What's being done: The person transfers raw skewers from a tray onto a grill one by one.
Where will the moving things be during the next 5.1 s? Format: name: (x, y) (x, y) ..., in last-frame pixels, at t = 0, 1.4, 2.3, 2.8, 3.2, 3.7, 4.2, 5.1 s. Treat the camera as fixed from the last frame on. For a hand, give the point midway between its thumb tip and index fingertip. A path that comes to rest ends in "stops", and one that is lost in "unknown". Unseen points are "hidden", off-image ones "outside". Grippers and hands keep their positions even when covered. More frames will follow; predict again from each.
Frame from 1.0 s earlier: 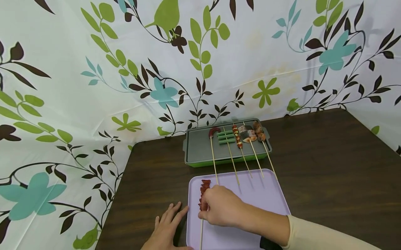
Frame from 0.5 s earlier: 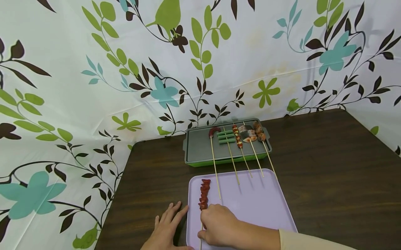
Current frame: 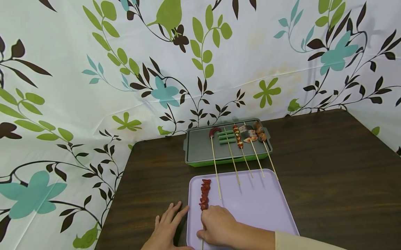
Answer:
red meat skewer: (205, 199) (205, 200) (197, 200) (193, 178) (196, 159) (203, 147) (203, 145) (203, 143)
right hand: (200, 238) (211, 242) (204, 243) (198, 218) (198, 191) (201, 172) (201, 168) (203, 168)

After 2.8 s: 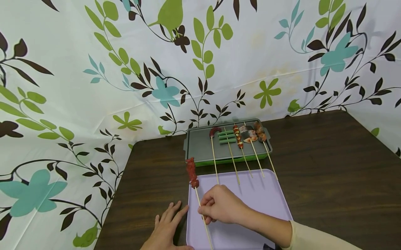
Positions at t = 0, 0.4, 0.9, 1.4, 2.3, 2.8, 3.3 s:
red meat skewer: (193, 177) (197, 158) (203, 146) (203, 144) stops
right hand: (198, 217) (198, 190) (201, 172) (202, 168) (203, 167) (203, 168) (208, 169)

